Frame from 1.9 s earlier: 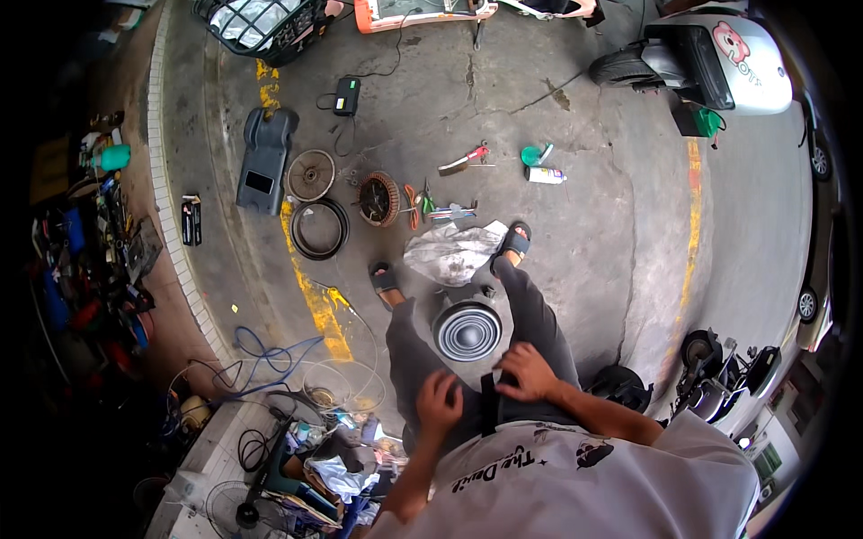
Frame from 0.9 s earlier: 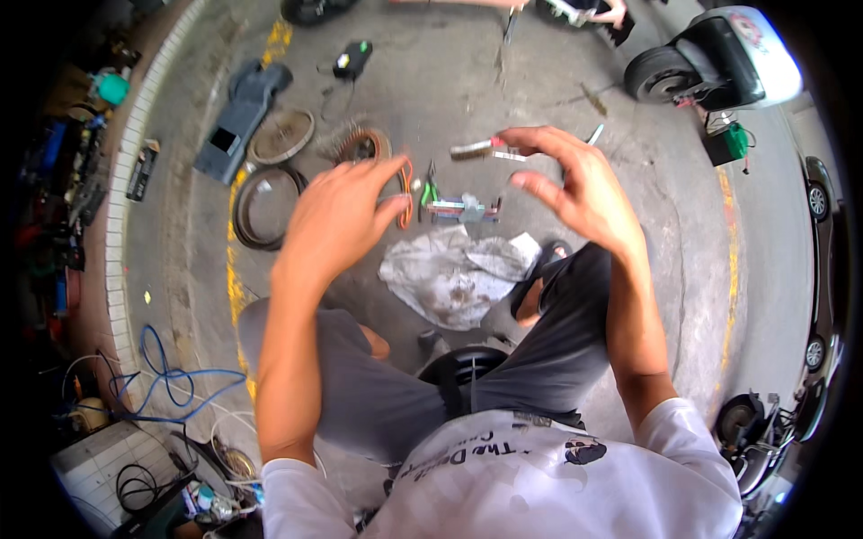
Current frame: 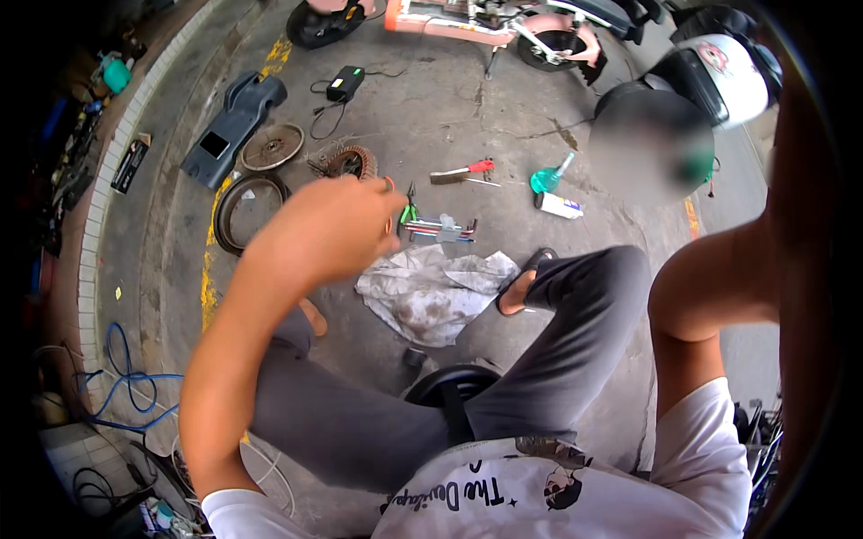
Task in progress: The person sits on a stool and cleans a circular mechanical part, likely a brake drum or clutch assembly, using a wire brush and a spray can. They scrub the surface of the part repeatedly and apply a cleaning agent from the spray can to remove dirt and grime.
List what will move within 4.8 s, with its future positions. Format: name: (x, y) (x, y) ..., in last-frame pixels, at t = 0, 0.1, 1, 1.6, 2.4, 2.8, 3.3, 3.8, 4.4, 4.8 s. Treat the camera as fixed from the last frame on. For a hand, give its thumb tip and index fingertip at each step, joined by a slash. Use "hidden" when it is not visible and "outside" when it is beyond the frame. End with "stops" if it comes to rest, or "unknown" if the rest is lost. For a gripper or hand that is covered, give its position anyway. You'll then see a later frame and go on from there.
left hand: (384, 244)/(397, 205) (399, 264)/(416, 224) (316, 217)/(329, 184) (309, 237)/(319, 213) (328, 206)/(337, 180) (335, 193)/(343, 166) (326, 199)/(332, 175) stops
right hand: (621, 103)/(632, 43) (618, 78)/(636, 33) (573, 8)/outside outside outside outside (525, 93)/(515, 36) (510, 87)/(497, 28) stops

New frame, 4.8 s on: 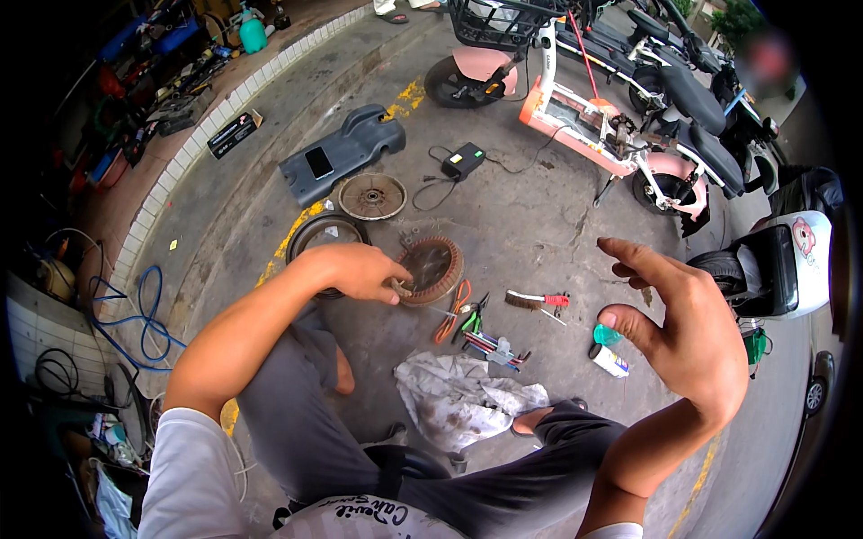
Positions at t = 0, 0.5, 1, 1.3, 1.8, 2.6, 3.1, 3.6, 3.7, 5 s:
left hand: (394, 302)/(408, 277) (396, 299)/(410, 274) (395, 302)/(409, 276) (398, 300)/(414, 275) (396, 301)/(421, 278) (391, 283)/(399, 267) (391, 275)/(397, 259) (395, 282)/(403, 267) (393, 291)/(401, 273) (317, 314)/(336, 285)

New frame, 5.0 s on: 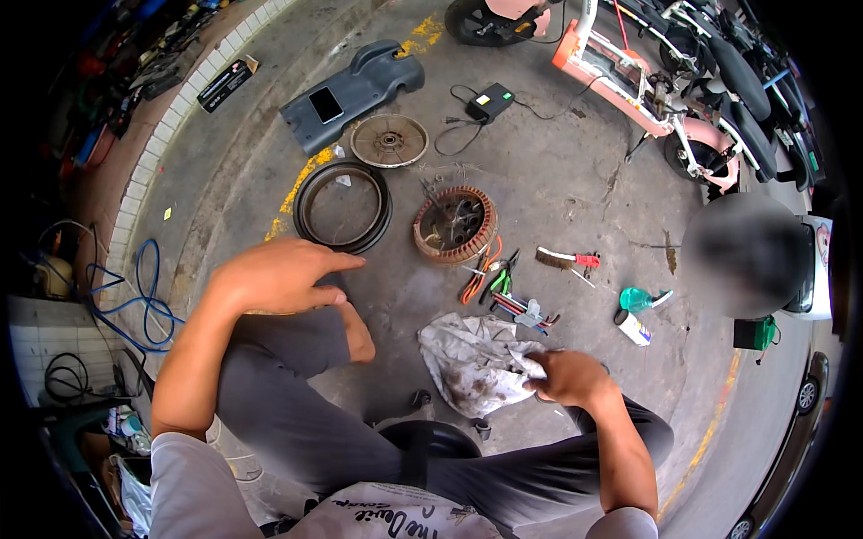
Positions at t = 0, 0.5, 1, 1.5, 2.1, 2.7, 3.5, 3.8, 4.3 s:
left hand: (339, 299)/(358, 259) (361, 297)/(381, 257) (364, 296)/(385, 255) (371, 298)/(391, 256) (421, 242)/(420, 255) (438, 243)/(447, 251) (441, 237)/(448, 237) stops
right hand: (528, 390)/(531, 359) (547, 381)/(551, 344) (547, 383)/(550, 344) (547, 381)/(552, 344) (586, 349)/(593, 317) (590, 358)/(599, 329) (570, 339)/(578, 313) stops

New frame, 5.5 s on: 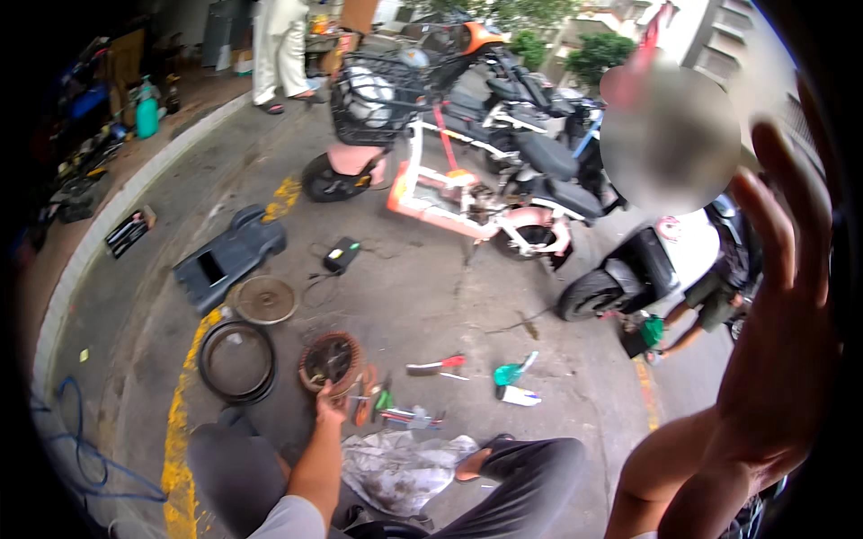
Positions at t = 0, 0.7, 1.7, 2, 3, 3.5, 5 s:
round motor stator with axle: (330, 364) (339, 376) (342, 371) (348, 369) (349, 367) (347, 366) (334, 387)
left hand: (341, 382)/(348, 383) (340, 378)/(347, 382) (325, 390)/(334, 385) (336, 383)/(344, 381) (341, 379)/(350, 378) (344, 381)/(348, 380) (318, 380)/(300, 377)

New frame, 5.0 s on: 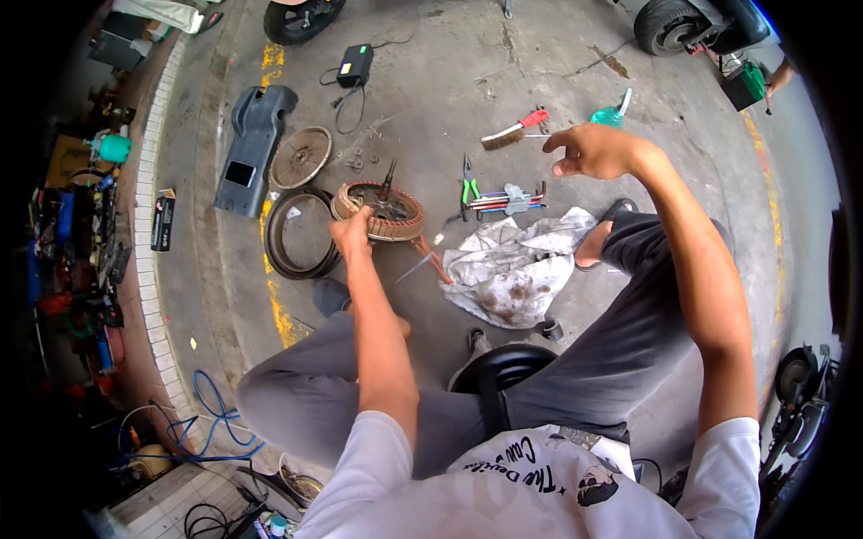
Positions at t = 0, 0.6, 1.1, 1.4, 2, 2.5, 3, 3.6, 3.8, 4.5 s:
round motor stator with axle: (380, 212) (402, 207) (375, 221) (373, 221) (377, 220) (376, 213) (387, 211) (381, 214) (387, 211) (387, 206)
left hand: (369, 210)/(353, 216) (393, 210)/(366, 215) (368, 218)/(333, 214) (365, 216)/(327, 220) (378, 201)/(331, 215) (340, 199)/(332, 201) (344, 193)/(347, 201) (333, 202)/(341, 203) (342, 197)/(344, 198) (357, 182)/(350, 189)
right hand: (554, 173)/(548, 149) (563, 176)/(558, 154) (568, 177)/(562, 154) (570, 177)/(566, 153) (560, 179)/(553, 155) (551, 182)/(544, 159) (556, 191)/(552, 168) (545, 186)/(539, 161) stops

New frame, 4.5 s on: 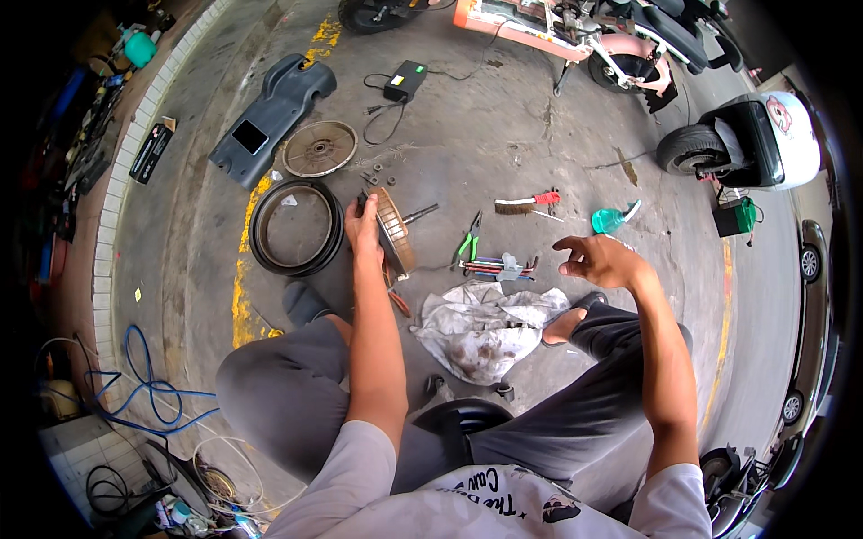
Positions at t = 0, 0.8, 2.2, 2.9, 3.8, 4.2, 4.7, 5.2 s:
red-handled wire brush: (527, 202) (527, 202) (527, 202) (527, 206) (424, 259) (403, 248) (392, 257) (386, 241)
left hand: (374, 195)/(359, 197) (387, 192)/(375, 193) (368, 180)/(371, 188) (363, 189)/(355, 193) (351, 194)/(355, 187) (373, 193)/(374, 186) (377, 186)/(378, 182) (375, 186)/(377, 182)
right hand: (564, 269)/(561, 247) (580, 279)/(575, 256) (572, 291)/(562, 265) (542, 214)/(540, 196) (440, 292)/(444, 285) (432, 283)/(435, 266) (438, 305)/(427, 272) (428, 288)/(420, 254)

